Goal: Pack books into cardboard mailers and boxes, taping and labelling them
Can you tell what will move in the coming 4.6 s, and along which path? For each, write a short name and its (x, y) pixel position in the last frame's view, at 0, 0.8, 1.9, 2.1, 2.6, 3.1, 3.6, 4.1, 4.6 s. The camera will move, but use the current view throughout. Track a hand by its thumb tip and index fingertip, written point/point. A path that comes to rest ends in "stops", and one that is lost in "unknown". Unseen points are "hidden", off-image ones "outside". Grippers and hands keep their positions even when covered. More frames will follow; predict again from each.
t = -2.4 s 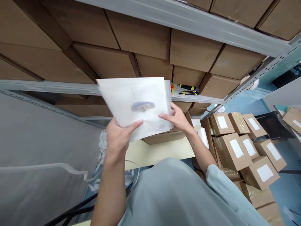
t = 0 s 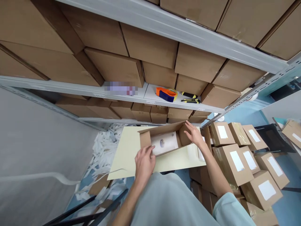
orange and blue tape dispenser: (166, 94) (166, 94) (166, 94) (166, 94) (160, 91) (159, 108) (148, 127) (121, 151) (126, 166)
left hand: (150, 154)/(153, 146) (155, 151)/(147, 135) (149, 141)/(152, 139) (148, 135)/(153, 132) (156, 101)/(160, 96) (151, 123)/(152, 119) (133, 146)/(137, 141) (90, 151)/(104, 146) (114, 155)/(122, 156)
right hand: (185, 130)/(183, 123) (185, 139)/(182, 143) (180, 139)/(182, 140) (179, 133)/(181, 133) (164, 99)/(165, 93) (156, 116)/(156, 112) (138, 143)/(144, 136) (125, 166)/(129, 155) unknown

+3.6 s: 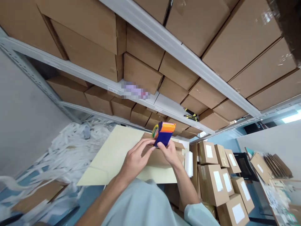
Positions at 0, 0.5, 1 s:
orange and blue tape dispenser: (164, 134) (144, 150) (140, 166)
left hand: (153, 147)/(155, 143) (134, 143)/(136, 142) (133, 153)/(134, 156)
right hand: (156, 145)/(155, 140) (142, 165)/(143, 155) unknown

